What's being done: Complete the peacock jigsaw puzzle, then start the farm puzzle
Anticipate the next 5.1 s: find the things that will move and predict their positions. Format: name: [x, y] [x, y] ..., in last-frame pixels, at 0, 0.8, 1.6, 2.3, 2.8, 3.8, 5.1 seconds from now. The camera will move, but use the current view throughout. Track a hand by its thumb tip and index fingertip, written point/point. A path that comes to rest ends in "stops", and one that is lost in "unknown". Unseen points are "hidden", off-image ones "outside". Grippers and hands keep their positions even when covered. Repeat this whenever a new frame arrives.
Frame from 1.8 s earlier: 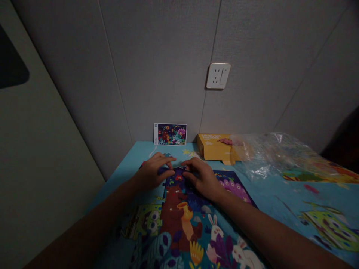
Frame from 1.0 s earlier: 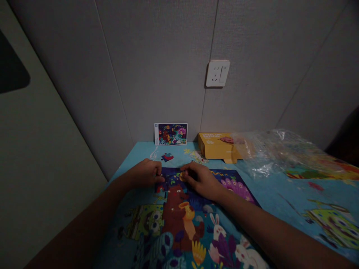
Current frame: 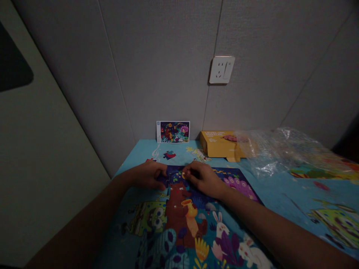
purple and red-orange jigsaw piece: [151, 161] [151, 162] [157, 161] [163, 186] [159, 192] [160, 194] [162, 194]
left hand: [165, 190]/[164, 179] [156, 162]/[148, 162] [163, 169]/[161, 164] [172, 190]/[168, 186] [168, 192]/[161, 189] [158, 207]/[161, 191] [166, 201]/[165, 188]

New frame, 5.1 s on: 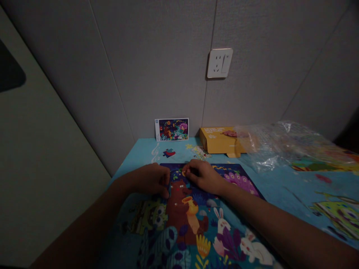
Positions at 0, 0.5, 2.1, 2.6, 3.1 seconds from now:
red and blue jigsaw piece: [169, 152] [169, 152] [164, 154] [143, 183] [146, 219]
left hand: [167, 199]/[165, 186] [165, 199]/[162, 185] [154, 152]/[152, 159] stops
right hand: [189, 174]/[184, 175] [189, 173]/[184, 174] [174, 160]/[167, 153] [159, 178]/[155, 167] [162, 210]/[162, 203]

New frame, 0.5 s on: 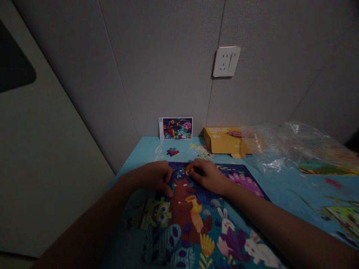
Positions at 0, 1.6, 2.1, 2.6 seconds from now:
red and blue jigsaw piece: [173, 152] [167, 152] [148, 180] [151, 215]
left hand: [169, 197]/[165, 183] [158, 150]/[155, 157] stops
right hand: [192, 172]/[187, 173] [177, 158]/[170, 152] [163, 175]/[159, 164] [165, 208]/[166, 200]

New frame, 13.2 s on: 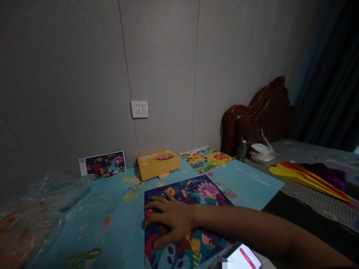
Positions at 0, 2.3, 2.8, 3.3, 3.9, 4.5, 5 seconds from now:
peacock jigsaw puzzle: [188, 218] [231, 193] [236, 189] [233, 192] stops
clear plastic bag: hidden hidden hidden [135, 234] [198, 164] [194, 164] [182, 164]
clear plastic bag: hidden hidden hidden [125, 237] [105, 227] [152, 164] [192, 162]
right hand: [157, 255]/[144, 228] [206, 217]/[196, 191] [216, 207]/[205, 187] [156, 248]/[158, 222] [210, 164]/[211, 163] [181, 162]/[172, 157] [200, 184]/[197, 170]

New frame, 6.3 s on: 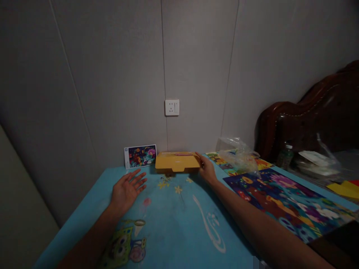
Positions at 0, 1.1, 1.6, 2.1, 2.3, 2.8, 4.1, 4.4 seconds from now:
yellow cardboard puzzle box: [178, 163] [185, 201] [185, 202] [184, 198] [183, 199] stops
left hand: [133, 176]/[140, 170] [145, 201]/[159, 177] [156, 191]/[160, 194] [158, 184]/[158, 189] [156, 182]/[154, 187] [148, 181]/[149, 186] [150, 183]/[150, 189] [151, 183]/[151, 189]
right hand: [201, 167]/[196, 154] [193, 162]/[192, 165] [195, 164]/[195, 168] [176, 181]/[181, 184] [168, 213]/[171, 191] [162, 231]/[161, 188] [163, 241]/[161, 205] [163, 241]/[164, 207]

